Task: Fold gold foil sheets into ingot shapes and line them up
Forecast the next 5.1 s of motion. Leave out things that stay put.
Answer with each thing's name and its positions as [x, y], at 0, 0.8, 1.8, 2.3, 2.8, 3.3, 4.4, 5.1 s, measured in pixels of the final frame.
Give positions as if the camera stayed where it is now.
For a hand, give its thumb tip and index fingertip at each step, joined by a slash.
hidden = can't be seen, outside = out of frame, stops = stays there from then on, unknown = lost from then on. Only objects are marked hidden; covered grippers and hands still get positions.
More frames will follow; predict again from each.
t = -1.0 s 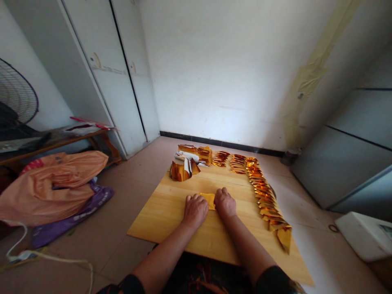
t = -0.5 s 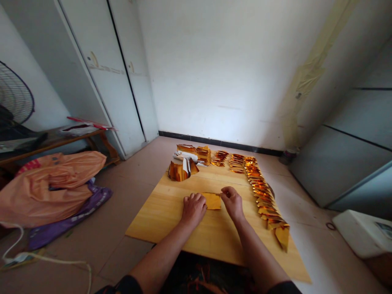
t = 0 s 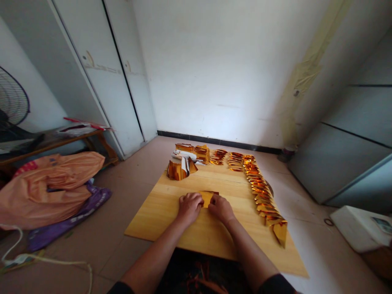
left hand: [199, 205]/[203, 204] [195, 205]/[203, 204] [204, 210]/[206, 202] [202, 197]/[204, 198] [203, 194]/[203, 189] [202, 194]/[202, 189] [202, 197]/[202, 195] [197, 199]/[202, 195]
right hand: [212, 205]/[211, 205] [220, 206]/[216, 205] [215, 204]/[212, 206] [217, 200]/[215, 200] [218, 195]/[217, 195] [218, 196]/[216, 193] [216, 198]/[217, 197] [221, 199]/[218, 198]

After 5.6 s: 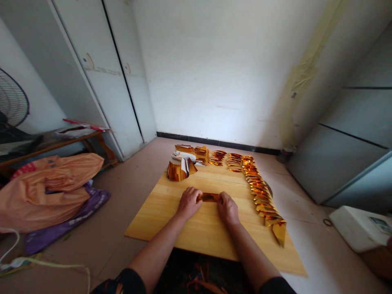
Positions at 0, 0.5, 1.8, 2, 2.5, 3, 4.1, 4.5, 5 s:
left hand: [199, 200]/[201, 196] [202, 206]/[202, 207] [198, 201]/[205, 190] [200, 202]/[206, 198] [199, 207]/[206, 203] [208, 210]/[207, 205] [205, 209]/[209, 199] [201, 204]/[206, 195] [201, 197]/[205, 192]
right hand: [221, 200]/[217, 199] [222, 204]/[216, 206] [220, 205]/[215, 204] [222, 205]/[214, 201] [214, 204]/[208, 200] [222, 204]/[216, 203] [219, 208]/[213, 202] [217, 208]/[213, 200] [219, 198]/[216, 195]

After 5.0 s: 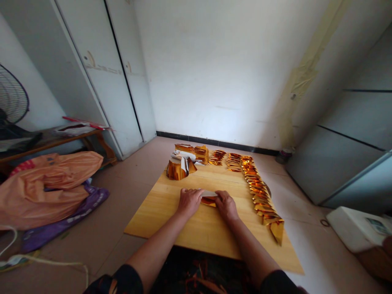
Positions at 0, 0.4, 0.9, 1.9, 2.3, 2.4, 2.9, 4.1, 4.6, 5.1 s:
left hand: [200, 196]/[205, 192] [201, 194]/[205, 184] [201, 190]/[202, 179] [202, 198]/[204, 197] [202, 194]/[202, 195] [201, 193]/[202, 194] [201, 194]/[201, 195] [200, 193]/[200, 194] [206, 194]/[205, 195] [205, 200]/[206, 201]
right hand: [218, 197]/[215, 194] [215, 204]/[211, 201] [214, 201]/[211, 201] [215, 197]/[213, 200] [217, 196]/[215, 199] [217, 195]/[215, 199] [217, 194]/[218, 196] [216, 194]/[218, 194] [216, 190]/[218, 188] [210, 194]/[213, 193]

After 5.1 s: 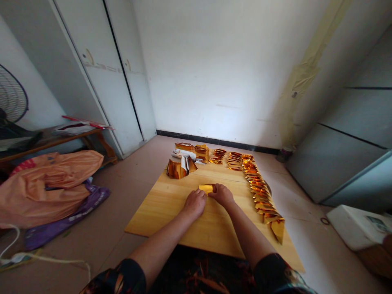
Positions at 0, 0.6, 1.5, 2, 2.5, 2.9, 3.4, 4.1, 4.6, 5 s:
left hand: [205, 198]/[206, 199] [204, 199]/[205, 200] [199, 200]/[207, 194] [205, 198]/[212, 190] [206, 196]/[211, 194] [203, 200]/[208, 199] [202, 202]/[207, 201] [200, 195]/[207, 191] [204, 204]/[210, 199] [205, 206]/[210, 198]
right hand: [211, 193]/[213, 191] [220, 195]/[218, 192] [217, 196]/[217, 197] [216, 196]/[217, 197] [219, 197]/[217, 196] [217, 197]/[216, 196] [217, 201]/[213, 193] [214, 203]/[210, 200] [218, 203]/[211, 198] [220, 202]/[214, 199]

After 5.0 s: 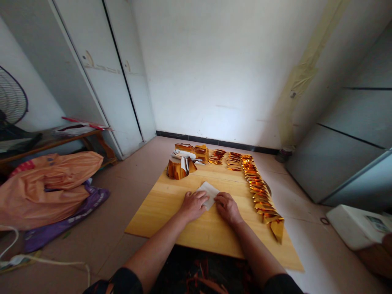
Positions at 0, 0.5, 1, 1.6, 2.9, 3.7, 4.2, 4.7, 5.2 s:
gold foil sheet: [208, 194] [209, 194] [210, 199] [213, 199] [214, 204] [213, 201] stops
left hand: [205, 206]/[210, 199] [204, 206]/[211, 199] [210, 212]/[214, 202] [211, 209]/[215, 204] [210, 209]/[212, 204] [210, 208]/[211, 206] [210, 209]/[210, 208] [208, 208]/[210, 205] [209, 208]/[213, 207]
right hand: [220, 202]/[214, 199] [222, 198]/[221, 189] [216, 194]/[215, 187] [219, 194]/[215, 182] [224, 210]/[217, 205] [219, 211]/[216, 207] [218, 204]/[216, 206] stops

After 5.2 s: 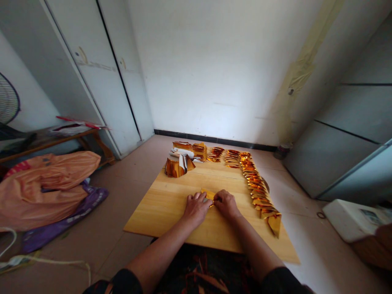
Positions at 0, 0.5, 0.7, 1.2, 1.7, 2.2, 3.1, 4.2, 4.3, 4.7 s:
left hand: [208, 205]/[211, 204] [211, 204]/[212, 203] [207, 200]/[210, 201] [206, 201]/[209, 202] [205, 206]/[211, 204] [202, 206]/[212, 199] [203, 214]/[210, 202] [209, 206]/[209, 205] stops

